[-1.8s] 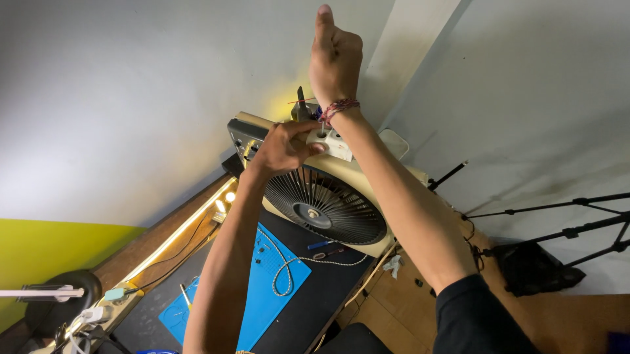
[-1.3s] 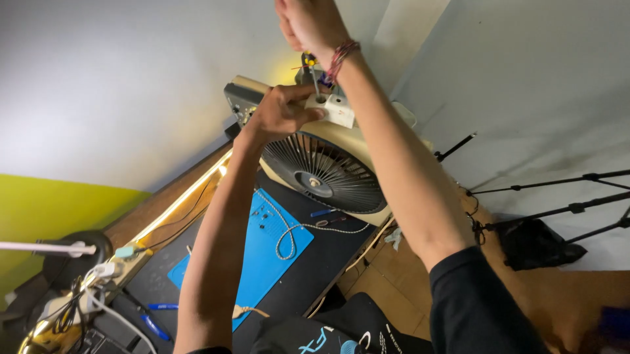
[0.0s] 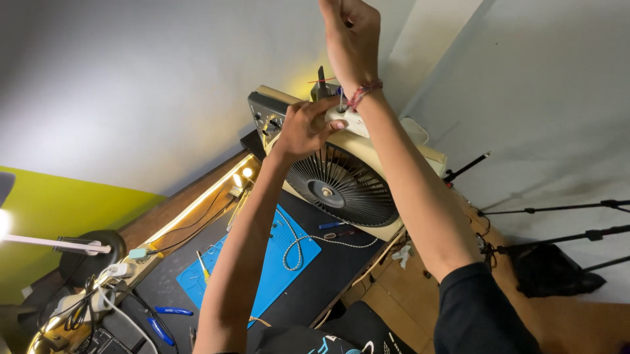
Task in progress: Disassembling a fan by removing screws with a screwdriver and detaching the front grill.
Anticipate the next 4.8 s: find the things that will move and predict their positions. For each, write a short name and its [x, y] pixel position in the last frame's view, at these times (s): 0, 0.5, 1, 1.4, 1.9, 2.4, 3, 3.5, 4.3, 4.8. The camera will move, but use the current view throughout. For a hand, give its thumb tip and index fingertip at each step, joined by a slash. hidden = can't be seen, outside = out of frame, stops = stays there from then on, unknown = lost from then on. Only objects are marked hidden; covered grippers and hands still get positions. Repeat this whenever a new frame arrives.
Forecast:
cream box fan: [333, 185] [333, 185] [333, 185] [333, 185] [337, 188] [329, 177] [339, 176] [291, 237] [289, 251] [294, 253]
yellow and black screwdriver: [341, 95] [411, 92] hidden hidden hidden hidden hidden hidden hidden [377, 166]
left hand: [342, 124]/[344, 101] [285, 111]/[287, 109] [282, 113]/[284, 115] [278, 108]/[260, 91] [275, 187]/[276, 195] [301, 195]/[311, 205] [299, 190]/[307, 190] [224, 265]/[230, 262] [215, 273]/[202, 296] [232, 259]/[207, 256]
right hand: outside/[347, 37] [466, 1]/[467, 52] [372, 114]/[384, 111] [354, 182]/[376, 155] [352, 175]/[374, 155] [386, 143]/[388, 122] [416, 141]/[421, 124] [377, 210]/[381, 206] [355, 223]/[364, 231] [372, 172]/[364, 168]

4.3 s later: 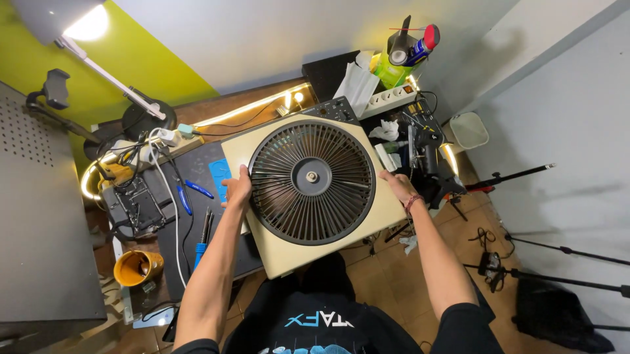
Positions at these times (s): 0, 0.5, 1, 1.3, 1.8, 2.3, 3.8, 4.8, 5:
yellow and black screwdriver: hidden [426, 127] [397, 112] [380, 122] [431, 130] stops
black handheld air blower with lanyard: [428, 146] [428, 146] [428, 146] [428, 146] [434, 142] [457, 127] [423, 124] [408, 105] [418, 99]
left hand: [243, 165]/[225, 183] [262, 155]/[242, 143] [346, 146]/[342, 133] [362, 145]/[361, 134] [396, 151]/[396, 145] [389, 158]/[390, 156] [432, 136]/[434, 152] [402, 166]/[398, 160] [406, 155]/[401, 155]
right hand: [382, 176]/[388, 187] [421, 126]/[414, 119] [406, 97]/[407, 96] [394, 107]/[399, 110] [435, 145]/[450, 142] [465, 131]/[469, 130] [429, 127]/[431, 122] [431, 103]/[406, 111] [444, 101]/[415, 106]

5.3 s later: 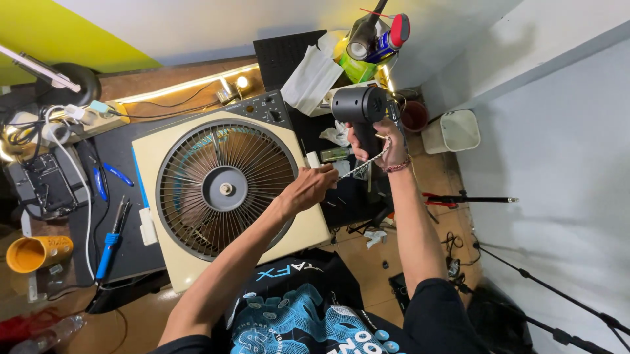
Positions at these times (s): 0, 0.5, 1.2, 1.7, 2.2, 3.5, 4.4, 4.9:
black handheld air blower with lanyard: [360, 112] [404, 88] [295, 122] [244, 124] [164, 139] [192, 187] [231, 170] [204, 165]
left hand: [333, 181]/[330, 186] [402, 165]/[403, 164] [258, 184]/[262, 177] [162, 183]/[146, 173] [146, 176]/[143, 166] [177, 212]/[180, 192] [203, 195]/[205, 174] [203, 194]/[204, 175]
right hand: [377, 125]/[347, 123] [424, 104]/[382, 100] [315, 127]/[294, 132] [263, 124]/[250, 133] [192, 139]/[194, 151] [216, 174]/[223, 194] [254, 166]/[241, 175] [227, 169]/[218, 175]

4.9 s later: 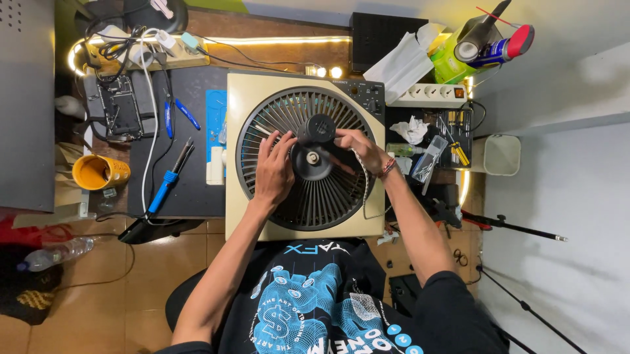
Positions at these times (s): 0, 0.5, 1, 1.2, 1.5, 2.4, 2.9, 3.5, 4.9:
black handheld air blower with lanyard: [326, 133] [402, 107] [388, 85] [397, 126] [406, 146] [342, 185] [331, 153] [295, 138] [452, 161]
left hand: [286, 158]/[296, 139] [316, 150]/[326, 131] [338, 143]/[348, 125] [336, 144]/[346, 129] [339, 147]/[350, 132] [290, 141]/[294, 122] [248, 157]/[249, 141] [234, 161]/[240, 145] [394, 173]/[411, 162]
right hand: [336, 141]/[319, 144] [413, 116]/[395, 125] [402, 94]/[387, 104] [417, 124]/[409, 142] [426, 144]/[420, 162] [364, 174]/[364, 185] [343, 146]/[349, 155] [304, 141]/[307, 154] [452, 172]/[460, 173]

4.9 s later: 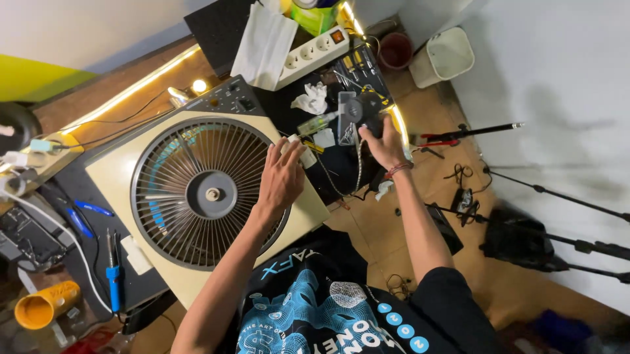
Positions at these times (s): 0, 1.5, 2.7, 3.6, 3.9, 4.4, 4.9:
black handheld air blower with lanyard: [364, 112] [331, 101] stops
red-handled brush: hidden hidden [264, 138] [343, 134] [352, 121] [332, 115] [327, 123]
small clear spray bottle: [315, 125] [315, 125] [315, 125] [315, 125] [323, 121] [308, 124] [302, 142]
left hand: [297, 167]/[305, 147] [313, 171]/[322, 168] [215, 187]/[220, 178] [313, 137]/[306, 111] [333, 127]/[309, 131] [317, 149]/[320, 132] [290, 138]/[311, 140]
right hand: [359, 130]/[372, 124] [318, 199]/[321, 192] [271, 151]/[267, 143] [341, 148]/[339, 143] [347, 141]/[346, 133] [316, 135]/[316, 126] [337, 149]/[330, 129]

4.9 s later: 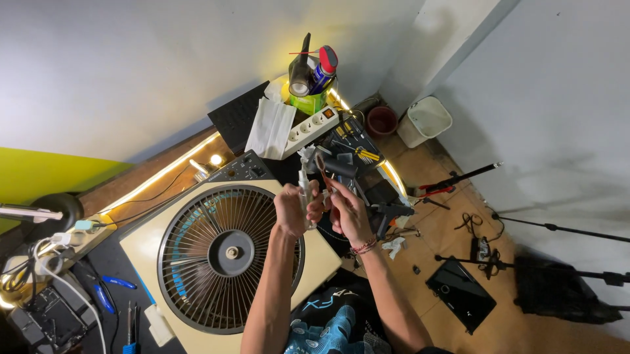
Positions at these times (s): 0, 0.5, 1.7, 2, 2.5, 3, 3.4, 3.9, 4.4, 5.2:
red-handled brush: [325, 177] [319, 183] [306, 189] [305, 192] [306, 192] [308, 189] [309, 186] [316, 185] [320, 173] [303, 183]
small clear spray bottle: [305, 195] [297, 198] [294, 195] [293, 198] [293, 197] [299, 193] [301, 192] [304, 187] [298, 161] [253, 183]
left hand: [295, 192]/[313, 193] [282, 171]/[304, 204] [283, 167]/[305, 197] [280, 169]/[302, 197] [278, 170]/[302, 196] [286, 169]/[306, 197] [291, 168]/[307, 196] [287, 167]/[309, 189] [299, 159]/[297, 153] [259, 189]/[249, 174]
right hand: [336, 197]/[328, 181] [328, 207]/[323, 188] [319, 209]/[312, 192] [318, 213]/[311, 196] [318, 212]/[312, 195] [322, 211]/[315, 196] [324, 209]/[315, 193] [328, 203]/[321, 189] [327, 183]/[321, 172] [308, 195]/[304, 182]

